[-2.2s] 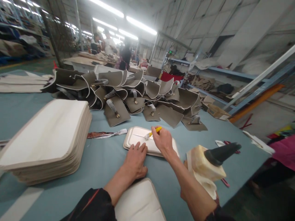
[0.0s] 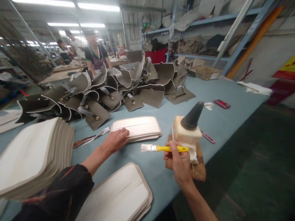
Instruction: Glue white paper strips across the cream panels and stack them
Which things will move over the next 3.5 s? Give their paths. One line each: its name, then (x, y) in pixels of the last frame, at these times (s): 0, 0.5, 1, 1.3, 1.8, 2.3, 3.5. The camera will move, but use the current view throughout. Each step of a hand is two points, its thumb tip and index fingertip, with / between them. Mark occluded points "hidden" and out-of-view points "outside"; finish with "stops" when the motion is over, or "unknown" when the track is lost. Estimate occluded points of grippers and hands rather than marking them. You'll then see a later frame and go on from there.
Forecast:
yellow-handled glue brush: (162, 149) (162, 150) (156, 145) (142, 127) (144, 130) stops
cream panel with beige edging: (136, 128) (135, 129) (130, 128) (99, 119) (89, 162) (74, 204) (110, 215)
left hand: (126, 138)/(128, 138) (129, 141)/(133, 135) (115, 126)/(117, 125) (81, 131)/(82, 131) (53, 191)/(60, 193) outside outside
right hand: (171, 141)/(167, 146) (170, 142)/(165, 148) (163, 138)/(158, 143) (144, 121)/(143, 128) (126, 158)/(127, 165) (102, 207)/(116, 191) (138, 204)/(146, 184)

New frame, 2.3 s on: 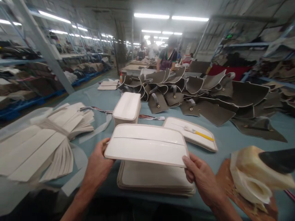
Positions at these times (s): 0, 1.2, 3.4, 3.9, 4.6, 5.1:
cream panel with beige edging: (147, 144) (155, 170) stops
white paper strip: (99, 129) (99, 129) (90, 131) (91, 132) (116, 198) (163, 193)
left hand: (117, 151)/(110, 138) (116, 183)/(123, 167) (91, 139)/(92, 135) (98, 131)/(94, 134) (119, 175)/(121, 180) outside/(145, 214)
right hand: (183, 155)/(178, 156) (187, 179)/(188, 174) unknown

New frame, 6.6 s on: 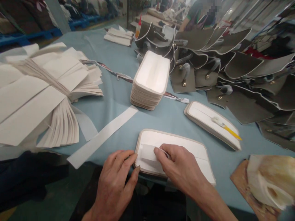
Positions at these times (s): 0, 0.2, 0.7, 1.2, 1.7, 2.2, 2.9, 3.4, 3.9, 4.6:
white paper strip: (158, 157) (159, 156) (160, 157) (160, 156) (160, 156) (162, 153) (152, 150) (144, 150) (145, 150) (154, 144)
left hand: (135, 165)/(138, 157) (135, 162)/(138, 154) (135, 163)/(137, 155) (134, 164)/(137, 156) (133, 160)/(137, 151) (151, 171)/(147, 148) unknown
right hand: (158, 148)/(167, 164) (156, 145)/(164, 161) (153, 145)/(160, 159) (152, 145)/(159, 160) (152, 144)/(157, 160) (165, 149)/(167, 157) (215, 154)/(215, 165) (210, 154)/(211, 162) (213, 156)/(212, 160) (182, 173)/(194, 153)

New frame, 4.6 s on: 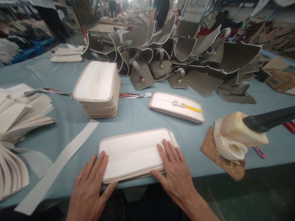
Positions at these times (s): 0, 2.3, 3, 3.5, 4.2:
yellow-handled glue brush: (187, 106) (185, 104) (181, 106) (184, 108) (182, 92)
right hand: (152, 168)/(158, 145) (196, 106)/(196, 101) (189, 107)/(188, 107) (186, 110)/(188, 110) (184, 86)/(182, 93)

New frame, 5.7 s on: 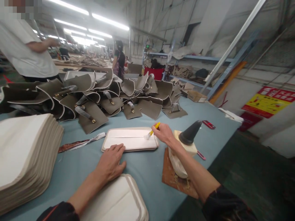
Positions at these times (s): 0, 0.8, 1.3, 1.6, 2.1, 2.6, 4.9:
yellow-handled glue brush: (153, 130) (142, 132) (120, 133) (144, 132) (160, 133) (166, 150) (135, 149)
cream panel with beige edging: (130, 138) (130, 138) (130, 138) (130, 138) (130, 138) (133, 136) outside
left hand: (123, 162)/(126, 148) (123, 164)/(126, 149) (123, 165)/(126, 150) (122, 164)/(125, 148) (124, 153)/(126, 148) (126, 147)/(124, 149) unknown
right hand: (154, 127)/(154, 132) (143, 129)/(142, 133) (122, 129)/(120, 133) (147, 129)/(145, 133) (160, 130)/(158, 133) (172, 145)/(163, 148) outside

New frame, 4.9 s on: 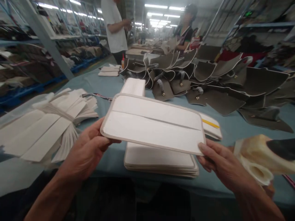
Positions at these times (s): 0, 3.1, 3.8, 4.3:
cream panel with beige edging: (153, 123) (153, 151) stops
white paper strip: hidden (93, 126) (130, 147) (154, 159)
left hand: (112, 139)/(119, 121) (92, 128)/(95, 132) (134, 162)/(137, 172) (144, 185)/(149, 181)

